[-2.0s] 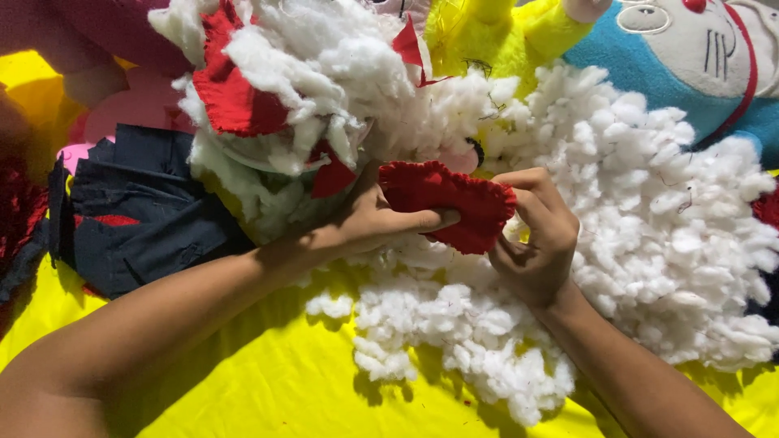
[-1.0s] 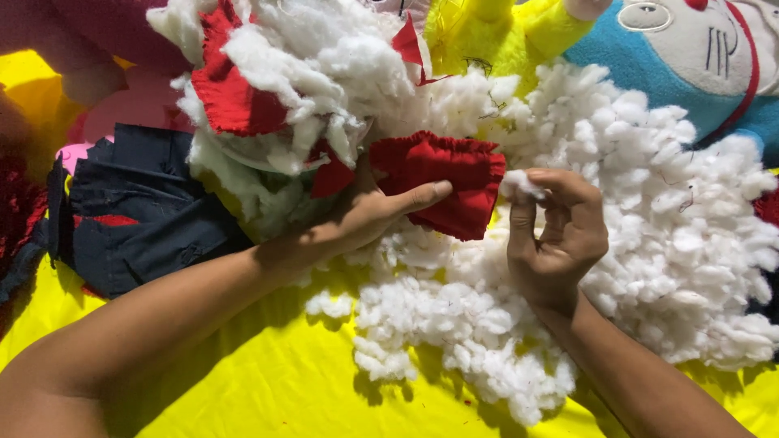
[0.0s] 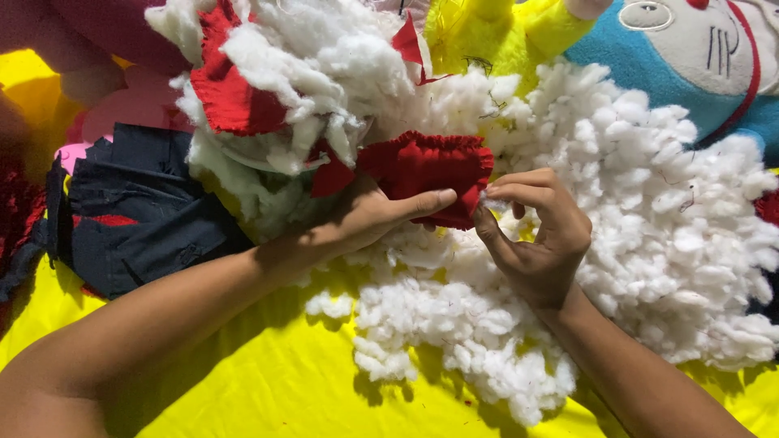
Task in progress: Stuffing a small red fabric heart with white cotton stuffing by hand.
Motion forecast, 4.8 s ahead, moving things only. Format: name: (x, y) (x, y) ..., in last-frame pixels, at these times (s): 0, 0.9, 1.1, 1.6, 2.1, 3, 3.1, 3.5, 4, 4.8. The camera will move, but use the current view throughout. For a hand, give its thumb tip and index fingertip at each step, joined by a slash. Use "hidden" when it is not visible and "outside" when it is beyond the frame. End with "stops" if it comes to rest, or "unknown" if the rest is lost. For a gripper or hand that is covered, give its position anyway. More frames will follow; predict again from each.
left hand: (457, 189)/(454, 183) (456, 194)/(450, 178) (462, 198)/(456, 186) (450, 207)/(441, 187) (458, 218)/(448, 190) (462, 193)/(457, 176) (462, 201)/(451, 174) (451, 215)/(449, 154) (459, 228)/(462, 164) (441, 188)/(453, 174)
right hand: (473, 199)/(490, 193) (483, 197)/(489, 189) (486, 194)/(489, 186) (463, 220)/(465, 206) (447, 221)/(454, 201) (455, 215)/(460, 195) (447, 225)/(454, 196) (458, 215)/(466, 191) (458, 225)/(455, 208) (447, 222)/(462, 225)

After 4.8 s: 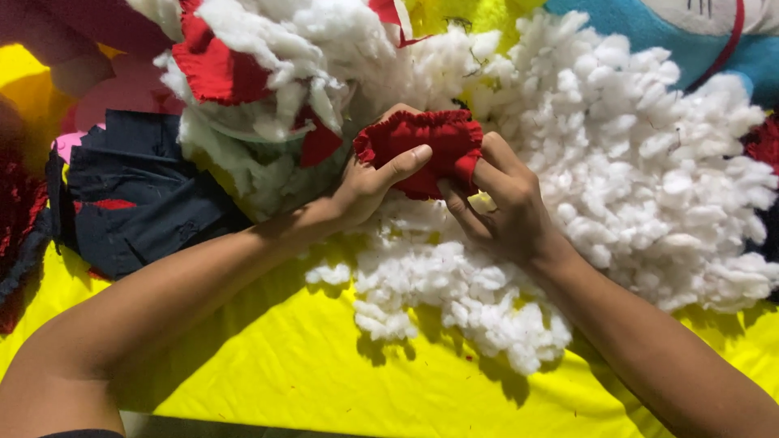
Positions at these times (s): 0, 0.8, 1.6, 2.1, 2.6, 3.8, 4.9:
small red stitched fabric pouch: (421, 150) (423, 151) (400, 134) (406, 134) (413, 130) (413, 138) (415, 142)
small white cotton tuft: hidden hidden hidden hidden (490, 138) (479, 144) (516, 149)
left hand: (424, 147)/(436, 133) (430, 149)/(425, 160) (391, 117)/(394, 137) (399, 118)/(398, 164) (410, 126)/(415, 134) (413, 139)/(422, 135) (424, 144)/(438, 131)
right hand: (432, 178)/(447, 181) (438, 196)/(443, 182) (438, 185)/(442, 162) (487, 156)/(473, 143) (489, 139)/(491, 128) (474, 144)/(489, 191) (530, 149)/(516, 159)

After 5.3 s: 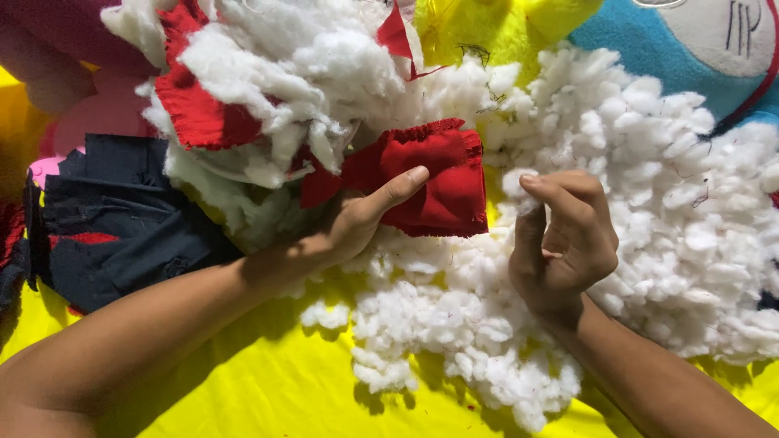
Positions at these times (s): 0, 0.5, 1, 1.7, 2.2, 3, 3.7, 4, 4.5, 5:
small red stitched fabric pouch: (422, 178) (421, 176) (419, 190) (410, 181) (413, 192) (413, 189) (425, 201) (422, 195) (417, 189) (416, 190)
small white cotton tuft: (521, 189) (501, 185) (481, 191) hidden hidden hidden hidden hidden hidden hidden
left hand: (408, 179)/(426, 167) (416, 172)/(440, 168) (441, 196)/(448, 185) (429, 208)/(447, 173) (443, 196)/(440, 169) (455, 192)/(458, 179) (447, 216)/(457, 197) (460, 202)/(470, 185) (449, 186)/(459, 168) (448, 186)/(458, 169)
right hand: (537, 200)/(530, 186) (511, 192)/(513, 188) (486, 207)/(483, 191) (456, 220)/(458, 194) (450, 226)/(459, 213) (458, 211)/(447, 209) (434, 240)/(448, 240) (440, 230)/(444, 217) (447, 227)/(457, 205) (449, 226)/(458, 202)

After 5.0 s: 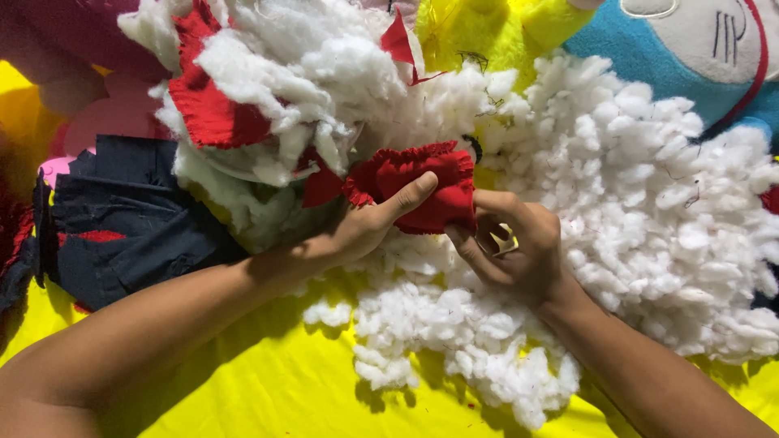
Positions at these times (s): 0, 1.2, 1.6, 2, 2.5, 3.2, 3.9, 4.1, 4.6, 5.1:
small white cotton tuft: hidden hidden (509, 201) (499, 199) (511, 203) (500, 218) (495, 227) (501, 229) (478, 213) hidden
left hand: (448, 184)/(458, 169) (426, 192)/(440, 175) (423, 194)/(445, 199) (465, 216)/(462, 203) (447, 213)/(453, 205) (471, 198)/(463, 181) (446, 183)/(456, 174) (430, 176)/(448, 166) (425, 181)/(452, 164) (464, 204)/(471, 183)
right hand: (449, 224)/(458, 201) (464, 205)/(468, 193) (507, 198)/(516, 194) (496, 195)/(506, 194) (504, 196)/(515, 202) (493, 211)/(480, 202) (477, 213)/(470, 204) (498, 229)/(472, 205) (473, 206)/(481, 208) (466, 226)/(464, 209)

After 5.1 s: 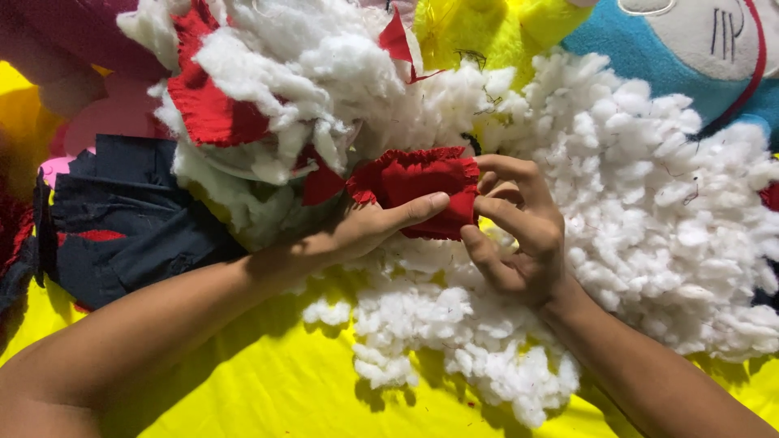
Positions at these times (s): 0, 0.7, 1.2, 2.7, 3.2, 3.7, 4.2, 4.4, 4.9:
small red stitched fabric pouch: (417, 192) (417, 188) (417, 191) (412, 168) (411, 168) (413, 169) (424, 172) (425, 177) (423, 183)
left hand: (464, 203)/(471, 182) (436, 196)/(459, 179) (437, 187)/(456, 179) (388, 148)/(425, 212) (382, 143)/(424, 153) (381, 154)/(413, 150) (449, 182)/(458, 183) (463, 205)/(455, 197) (464, 210)/(452, 188)
right hand: (466, 224)/(464, 208) (440, 243)/(433, 203) (436, 244)/(433, 209) (455, 217)/(460, 188) (476, 190)/(475, 175) (462, 192)/(472, 173) (519, 177)/(527, 174) (493, 183)/(520, 185) (472, 213)/(476, 184)

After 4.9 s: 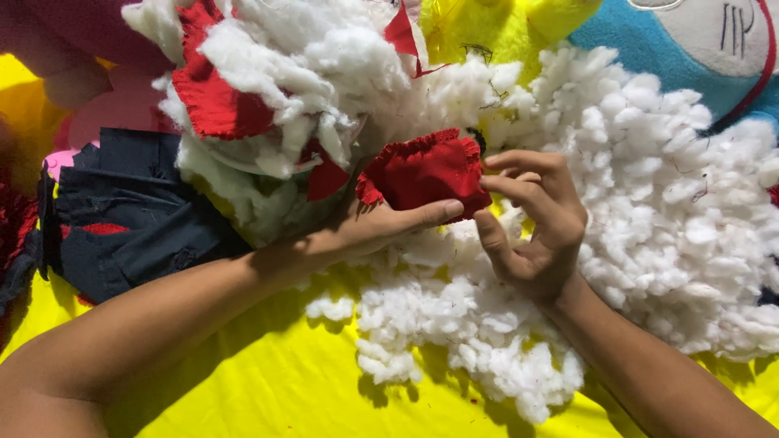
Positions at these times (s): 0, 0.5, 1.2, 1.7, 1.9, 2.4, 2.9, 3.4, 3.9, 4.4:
small red stitched fabric pouch: (426, 176) (422, 176) (422, 180) (426, 181) (426, 183) (433, 191) (434, 190) (433, 197) (429, 191) (458, 161)
left hand: (467, 205)/(456, 182) (449, 191)/(463, 169) (434, 172)/(461, 148) (417, 150)/(430, 136) (420, 152)/(434, 139) (438, 174)/(452, 164) (437, 174)/(440, 164) (442, 185)/(450, 167) (438, 175)/(430, 179) (449, 189)/(458, 167)
right hand: (476, 207)/(480, 178) (454, 221)/(453, 190) (445, 239)/(441, 190) (449, 232)/(453, 197) (452, 232)/(455, 213) (451, 240)/(444, 203) (466, 238)/(453, 209) (449, 240)/(444, 208) (454, 225)/(464, 213) (470, 196)/(477, 183)

